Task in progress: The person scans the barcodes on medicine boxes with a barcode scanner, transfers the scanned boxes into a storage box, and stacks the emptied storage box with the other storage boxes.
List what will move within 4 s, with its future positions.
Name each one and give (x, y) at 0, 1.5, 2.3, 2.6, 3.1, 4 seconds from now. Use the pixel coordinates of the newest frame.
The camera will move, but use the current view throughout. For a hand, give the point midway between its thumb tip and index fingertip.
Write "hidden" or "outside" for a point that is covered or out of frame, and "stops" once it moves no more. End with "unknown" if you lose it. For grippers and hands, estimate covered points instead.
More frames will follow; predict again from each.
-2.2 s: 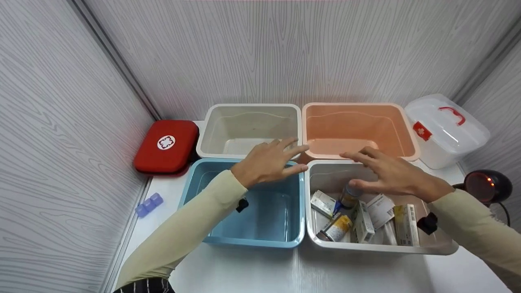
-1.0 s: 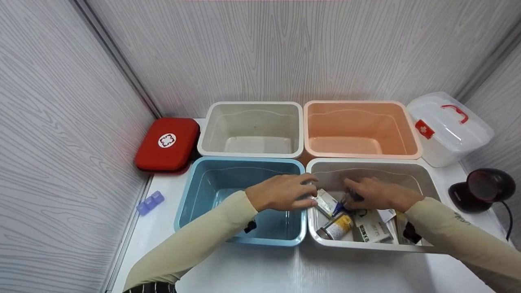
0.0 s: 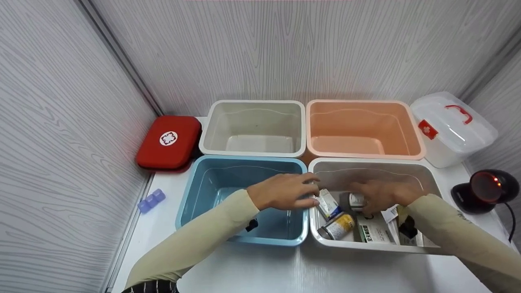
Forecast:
medicine bottle with yellow-white label and gray cap: (355, 202) (415, 150) (465, 158) (469, 166) (462, 183) (463, 200)
right hand: (348, 195) (415, 147) (462, 153) (463, 164) (458, 179) (463, 194)

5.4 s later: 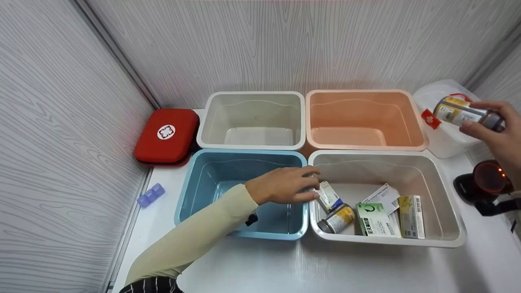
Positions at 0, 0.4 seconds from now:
medicine bottle with yellow-white label and gray cap: (466, 115) (405, 104)
right hand: (459, 109) (400, 98)

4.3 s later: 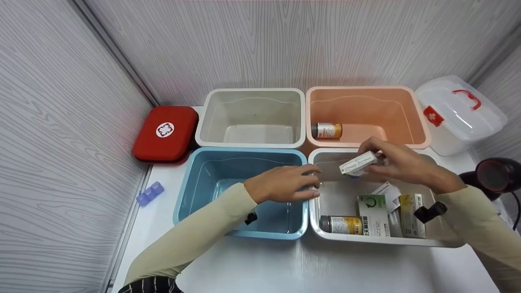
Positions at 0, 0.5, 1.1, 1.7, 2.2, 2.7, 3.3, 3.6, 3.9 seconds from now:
small white and blue medicine box: (360, 164) (388, 155) (428, 144) (472, 152) (467, 181) (471, 179) (458, 120) (404, 105) (359, 89)
right hand: (357, 159) (384, 151) (426, 139) (470, 147) (464, 174) (471, 173) (455, 116) (402, 102) (358, 88)

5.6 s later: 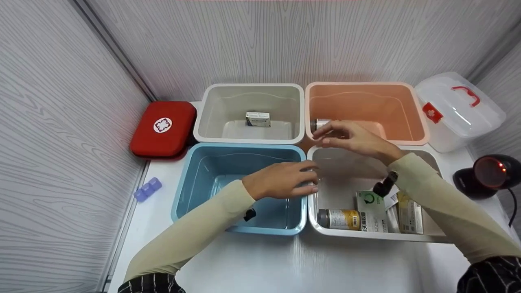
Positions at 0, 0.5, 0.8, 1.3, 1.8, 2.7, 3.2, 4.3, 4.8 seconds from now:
medicine bottle with yellow-white label and gray cap: (339, 219) (339, 219) (339, 219) (343, 217) (343, 194) (390, 146) (420, 137) (469, 147) (471, 173)
right hand: (315, 135) (325, 188) (319, 211) (323, 212) (340, 185) (394, 138) (426, 129) (476, 141) (466, 170)

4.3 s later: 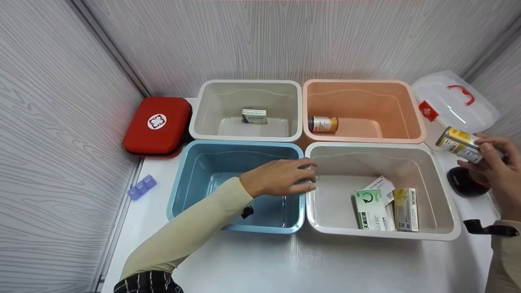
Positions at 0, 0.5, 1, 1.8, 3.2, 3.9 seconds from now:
medicine bottle with yellow-white label and gray cap: (465, 146) (466, 171) (465, 185) (469, 181) (469, 123) (381, 109)
right hand: (472, 139) (461, 168) (462, 180) (470, 178) (472, 116) (377, 101)

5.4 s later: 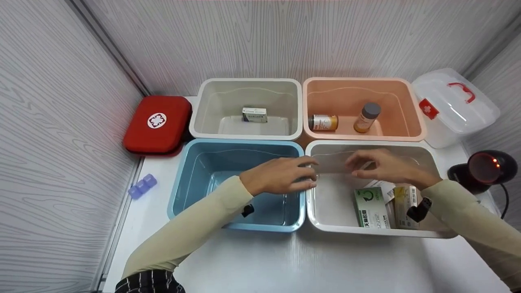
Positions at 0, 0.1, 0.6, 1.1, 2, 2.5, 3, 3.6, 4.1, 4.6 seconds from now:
green and white medicine box: (372, 208) (372, 208) (374, 209) (361, 180) (375, 150) (388, 144) (399, 140) (445, 135) (480, 151) (464, 173)
right hand: (346, 169) (347, 180) (358, 195) (359, 167) (382, 145) (393, 131) (411, 130) (454, 130) (481, 147) (465, 170)

